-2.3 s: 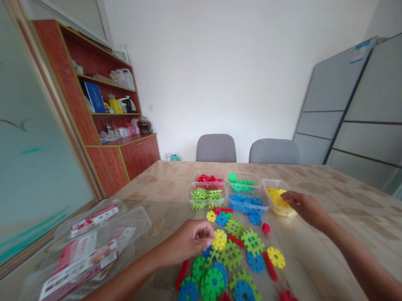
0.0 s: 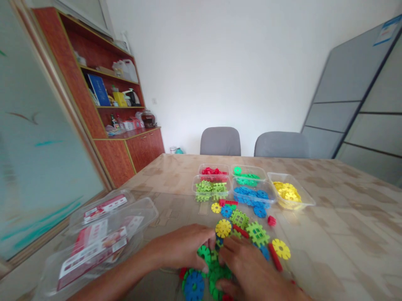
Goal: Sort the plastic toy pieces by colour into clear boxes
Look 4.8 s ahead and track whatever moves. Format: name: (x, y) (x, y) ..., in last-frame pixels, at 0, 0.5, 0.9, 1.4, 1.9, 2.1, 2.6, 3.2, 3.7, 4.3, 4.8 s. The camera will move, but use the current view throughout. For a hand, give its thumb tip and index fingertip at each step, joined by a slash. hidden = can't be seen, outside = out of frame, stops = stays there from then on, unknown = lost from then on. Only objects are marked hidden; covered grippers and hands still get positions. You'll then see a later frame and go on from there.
green gear disc: (204, 255) (206, 262) (205, 263) (197, 270) (199, 267) (198, 265) (199, 265) (214, 251) (224, 245) hidden hidden
bunch of green gear discs: hidden hidden hidden (224, 267) (224, 276) (219, 286) (231, 279) (234, 260) (235, 237) (249, 176) (248, 177)
left hand: (208, 273)/(213, 254) (208, 277)/(207, 253) (205, 275)/(207, 256) (194, 290)/(206, 272) (195, 283)/(207, 265) (195, 278)/(206, 263) (197, 278)/(207, 263) (214, 260)/(214, 251) (226, 254)/(219, 240) (218, 230)/(219, 227) (217, 289)/(225, 267)
right hand: (222, 291)/(220, 271) (222, 299)/(219, 254) (223, 298)/(218, 253) outside/(220, 249) (229, 280)/(220, 274) outside/(209, 287) (240, 290)/(226, 275) (238, 278)/(229, 260) (229, 249)/(231, 241) (252, 167)/(252, 165) (260, 267)/(262, 276)

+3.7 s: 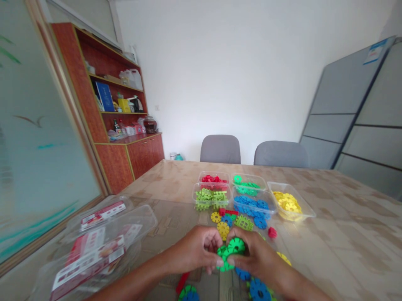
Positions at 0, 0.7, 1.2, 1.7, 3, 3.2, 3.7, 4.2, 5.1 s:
bunch of green gear discs: (236, 248) (249, 185) (248, 186) hidden hidden hidden hidden hidden hidden
yellow gear disc: (223, 230) (223, 230) (223, 230) (223, 230) (220, 249) (223, 252) (230, 272) (231, 267) (232, 231)
yellow gear disc: (283, 260) (283, 260) (283, 260) (283, 260) (284, 268) (281, 267) (270, 266) (275, 257) (275, 257)
pile of mixed toy pieces: (241, 251) (241, 251) (241, 251) (242, 263) (240, 268) (241, 270) (241, 272) (244, 264) (240, 252)
left hand: (226, 267)/(220, 252) (218, 241)/(219, 238) outside/(225, 281) outside/(234, 299) (220, 240)/(223, 219) (227, 250)/(230, 232) (216, 263)/(224, 226) outside/(230, 266) outside
right hand: (230, 262)/(231, 253) (252, 175)/(252, 174) (261, 282)/(263, 291) unknown

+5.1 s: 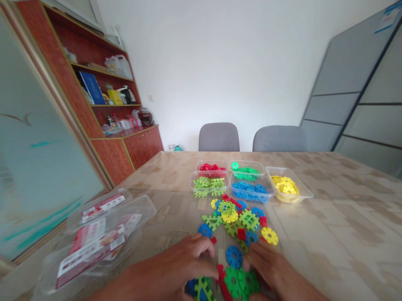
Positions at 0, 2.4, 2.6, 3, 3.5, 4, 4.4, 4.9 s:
bunch of green gear discs: (237, 281) (237, 280) (240, 278) (220, 266) (223, 262) (245, 165) (244, 171) hidden
yellow gear disc: (230, 216) (230, 216) (230, 216) (230, 216) (230, 216) (230, 216) (230, 216) (225, 243)
pile of mixed toy pieces: (236, 234) (236, 227) (236, 227) (236, 227) (236, 227) (236, 227) (236, 227) (234, 245)
left hand: outside/(224, 285) outside outside (216, 269)/(210, 255) (219, 267)/(215, 255) (213, 252)/(216, 240) (201, 228)/(206, 222) (210, 241)/(214, 220)
right hand: (255, 300)/(246, 277) (238, 268)/(234, 271) (251, 284)/(241, 271) (225, 271)/(226, 264) (229, 271)/(224, 261) (246, 161)/(246, 163) (252, 187)/(249, 190) (234, 226)/(224, 224)

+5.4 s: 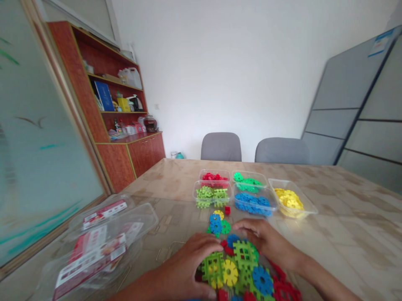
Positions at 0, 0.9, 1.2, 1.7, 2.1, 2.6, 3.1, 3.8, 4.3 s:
stack of lime lattice squares: (214, 268) (224, 262) (220, 265) (220, 268) (208, 214) (213, 193) (217, 193) stops
left hand: outside/(227, 252) (217, 285)/(219, 227) (219, 294)/(221, 232) (224, 297)/(229, 245) (203, 225)/(207, 201) (206, 190)/(210, 186) (216, 189)/(216, 188) (215, 187)/(217, 192) (221, 191)/(219, 190)
right hand: (241, 231)/(232, 233) (229, 253)/(229, 251) (229, 259)/(225, 254) (224, 250)/(226, 246) (235, 232)/(234, 230) (236, 235)/(234, 238) (238, 238)/(232, 240) stops

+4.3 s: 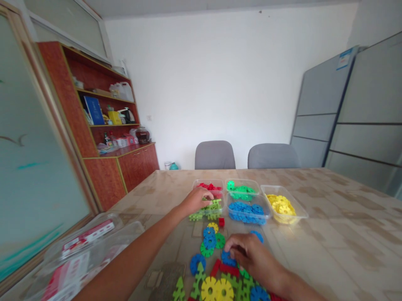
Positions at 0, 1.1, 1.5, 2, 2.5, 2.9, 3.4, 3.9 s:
yellow gear disc: (224, 291) (224, 291) (224, 291) (224, 291) (224, 291) (227, 288) (273, 261) (269, 264)
yellow gear disc: (210, 289) (210, 289) (210, 289) (210, 289) (211, 290) (210, 291) (215, 233) (212, 228)
yellow gear disc: (273, 267) (273, 267) (273, 267) (273, 267) (273, 267) (273, 267) (273, 267) (280, 277)
pile of mixed toy pieces: (227, 280) (227, 280) (227, 280) (225, 291) (226, 293) (224, 284) stops
left hand: (215, 201)/(213, 200) (215, 199)/(213, 198) (207, 236)/(209, 238) outside/(198, 274) (205, 300)/(212, 270) (205, 295)/(207, 282) (211, 235)/(211, 233) (209, 229)/(209, 229)
right hand: (235, 254)/(226, 258) (236, 252)/(227, 260) (259, 257)/(255, 264) outside/(239, 265) (240, 285)/(235, 280) (235, 291)/(231, 285) (289, 266)/(279, 264) (289, 279)/(267, 254)

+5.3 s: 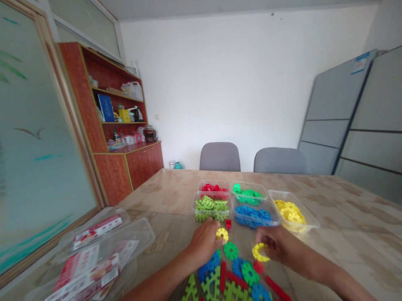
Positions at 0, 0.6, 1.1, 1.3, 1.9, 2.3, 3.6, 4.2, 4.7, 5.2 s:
yellow gear disc: (261, 252) (244, 250) (295, 206) hidden hidden hidden hidden hidden hidden hidden
yellow gear disc: (222, 236) (240, 253) (294, 207) hidden hidden hidden hidden hidden hidden hidden
yellow gear disc: (261, 254) (245, 250) (296, 207) hidden hidden hidden hidden hidden hidden hidden
yellow gear disc: (222, 236) (240, 253) (294, 207) hidden hidden hidden hidden hidden hidden hidden
green gear disc: (250, 273) (250, 273) (250, 273) (250, 273) (250, 273) (250, 273) (251, 263) (233, 253) (234, 253) (229, 245)
green gear disc: (215, 253) (215, 253) (215, 253) (215, 253) (215, 253) (215, 253) (215, 260) (211, 252) (216, 248) (220, 246)
left hand: (222, 243)/(222, 234) (236, 258)/(233, 239) (229, 249)/(230, 222) (227, 244)/(228, 221) (219, 235)/(225, 223) (214, 253)/(222, 241) (211, 260)/(216, 254) (208, 250)/(212, 250) (217, 247)/(214, 243) (222, 245)/(216, 240)
right hand: (265, 251)/(266, 252) (240, 246)/(247, 250) (299, 202)/(298, 202) (307, 209)/(299, 206) (306, 208)/(296, 202) unknown

